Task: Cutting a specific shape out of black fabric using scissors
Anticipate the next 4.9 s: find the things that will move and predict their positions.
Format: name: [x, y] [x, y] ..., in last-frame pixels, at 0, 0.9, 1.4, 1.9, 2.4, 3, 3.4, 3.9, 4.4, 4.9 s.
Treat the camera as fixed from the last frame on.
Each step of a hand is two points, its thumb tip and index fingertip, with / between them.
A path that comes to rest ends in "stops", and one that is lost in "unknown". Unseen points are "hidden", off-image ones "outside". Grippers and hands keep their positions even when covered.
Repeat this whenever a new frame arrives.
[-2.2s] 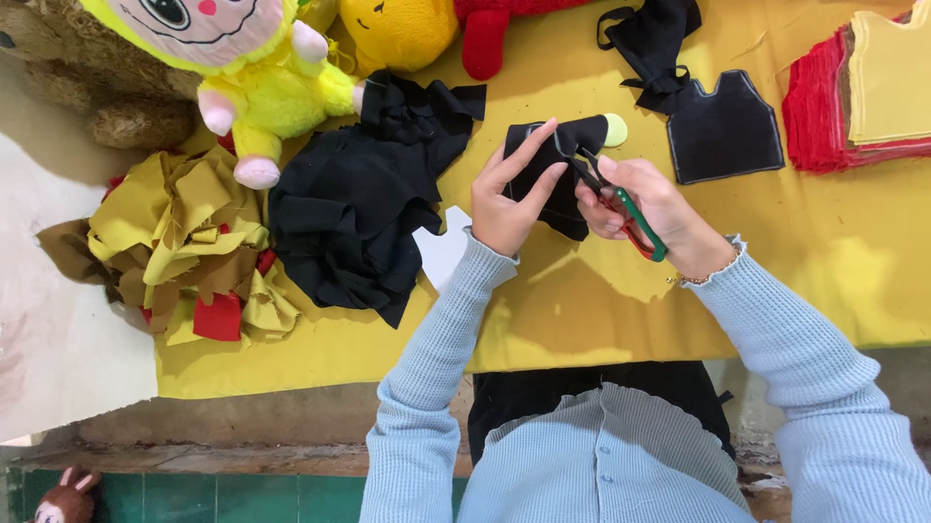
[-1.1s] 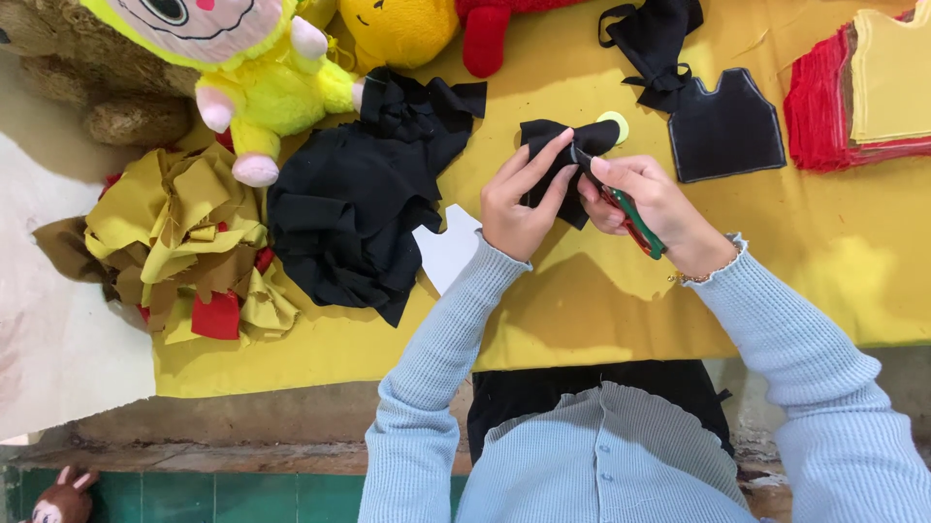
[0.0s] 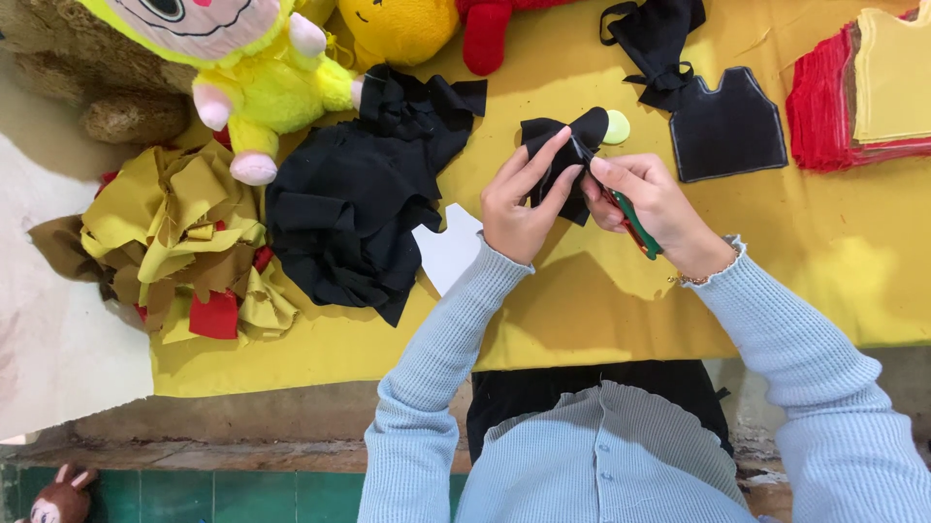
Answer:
left hand: [570, 167]/[561, 134] [570, 168]/[563, 134] [573, 172]/[563, 138] [566, 168]/[556, 133] [578, 174]/[571, 137] [578, 175]/[573, 142] [580, 175]/[572, 136] [585, 178]/[576, 134] [578, 171]/[570, 127] [543, 155]/[541, 116]
right hand: [594, 163]/[591, 202] [595, 163]/[594, 203] [594, 164]/[593, 203] [598, 162]/[588, 204] [599, 158]/[593, 199] [601, 155]/[595, 196] [600, 154]/[595, 195] [602, 152]/[597, 192] [599, 153]/[598, 193] [618, 147]/[596, 191]

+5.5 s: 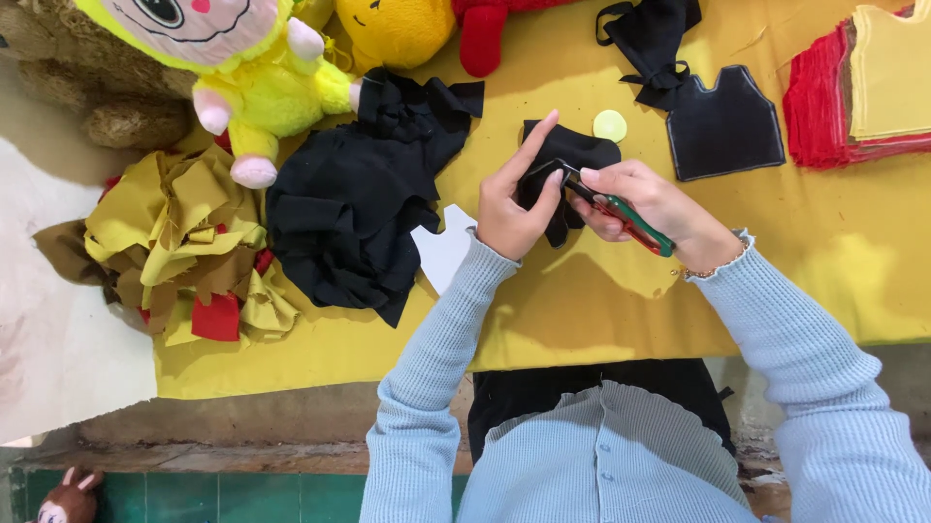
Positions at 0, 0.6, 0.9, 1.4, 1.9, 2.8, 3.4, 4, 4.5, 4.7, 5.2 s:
red and green thread snips: [623, 216] [623, 216] [622, 215] [621, 216] [623, 219] [623, 220] [616, 201] [630, 189] [643, 170] [644, 170] [626, 199]
left hand: [556, 173]/[548, 117] [562, 177]/[519, 96] [562, 176]/[508, 92] [566, 181]/[513, 92] [566, 186]/[520, 94] [569, 191]/[524, 95] [521, 154]/[510, 111] [560, 161]/[518, 106] [538, 150]/[515, 105] [529, 151]/[529, 109] [548, 156]/[524, 98]
right hand: [584, 174]/[585, 215] [583, 171]/[594, 212] [581, 172]/[596, 210] [582, 173]/[595, 209] [582, 177]/[593, 210] [579, 179]/[597, 210] [598, 153]/[574, 192] [629, 134]/[591, 158] [658, 107]/[606, 139] [656, 118]/[607, 140] [611, 162]/[583, 177]

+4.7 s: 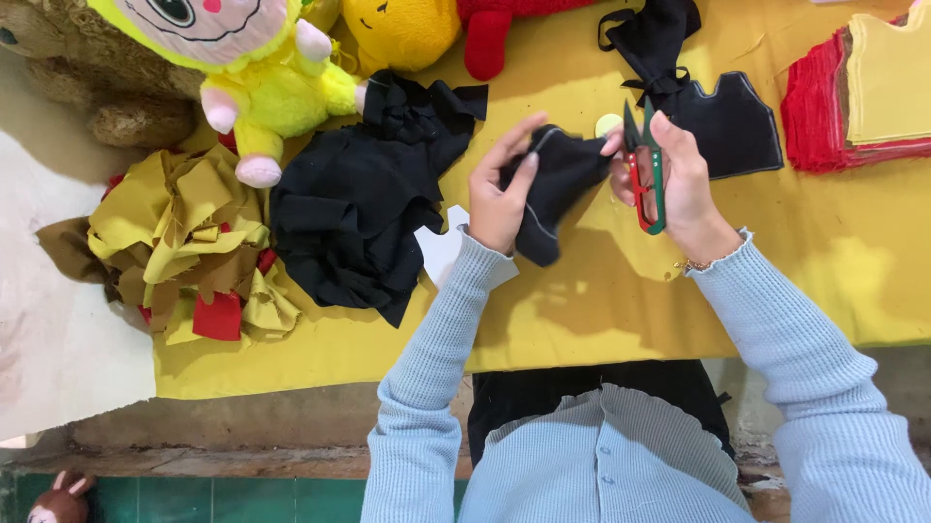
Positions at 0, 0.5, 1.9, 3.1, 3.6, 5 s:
black fabric piece with chalk outline: [556, 180] [556, 182] [553, 168] [567, 171] [573, 177] [547, 152]
red and green thread snips: [646, 173] [628, 202] [630, 198] [645, 171] [632, 175] [621, 198]
left hand: [533, 153]/[534, 112] [553, 159]/[530, 101] [538, 148]/[526, 156] [550, 160]/[517, 107] [582, 180]/[583, 142] [566, 165]/[563, 138]
right hand: [658, 122]/[610, 144] [614, 165]/[585, 180] [624, 161]/[599, 197] [651, 115]/[619, 140] [633, 132]/[604, 150] [602, 154]/[582, 166]

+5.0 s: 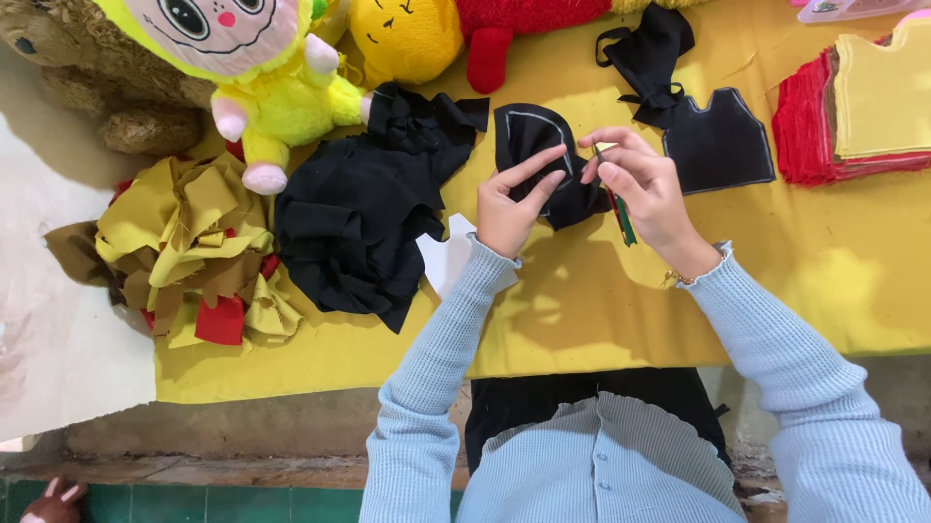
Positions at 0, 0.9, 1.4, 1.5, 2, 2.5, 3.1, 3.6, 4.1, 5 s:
left hand: [566, 176]/[562, 150] [553, 169]/[545, 129] [562, 176]/[550, 129] [561, 176]/[551, 128] [564, 176]/[546, 124] [564, 176]/[544, 126] [566, 182]/[554, 131] [570, 183]/[557, 131] [564, 177]/[552, 131] [571, 192]/[560, 137]
right hand: [600, 165]/[581, 176] [584, 173]/[569, 208] [586, 178]/[574, 210] [584, 179]/[577, 211] [584, 178]/[579, 210] [584, 177]/[584, 209] [585, 179]/[580, 213] [584, 179]/[585, 213] [586, 181]/[581, 215] [595, 177]/[585, 212]

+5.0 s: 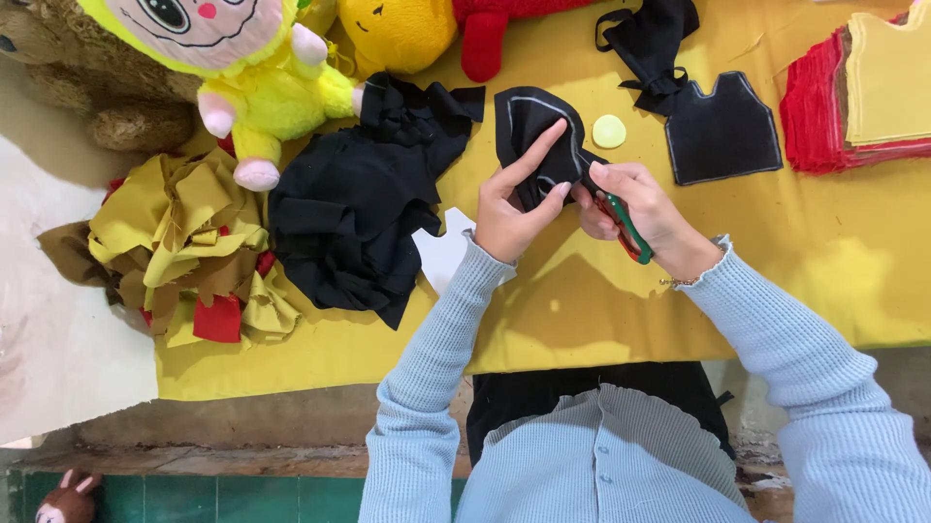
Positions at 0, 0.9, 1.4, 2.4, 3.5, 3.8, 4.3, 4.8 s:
red and green thread snips: [618, 219] [618, 219] [619, 218] [619, 219] [622, 216] [623, 201] [620, 214] [620, 216]
left hand: [567, 186]/[555, 128] [569, 184]/[555, 127] [566, 182]/[556, 141] [573, 183]/[552, 138] [560, 171]/[549, 134] [530, 161]/[532, 126] [540, 160]/[528, 124] [556, 170]/[553, 133]
right hand: [593, 169]/[583, 205] [589, 168]/[588, 204] [597, 167]/[585, 205] [594, 168]/[588, 202] [599, 162]/[590, 199] [620, 146]/[590, 185] [598, 161]/[576, 199] [603, 167]/[581, 205]

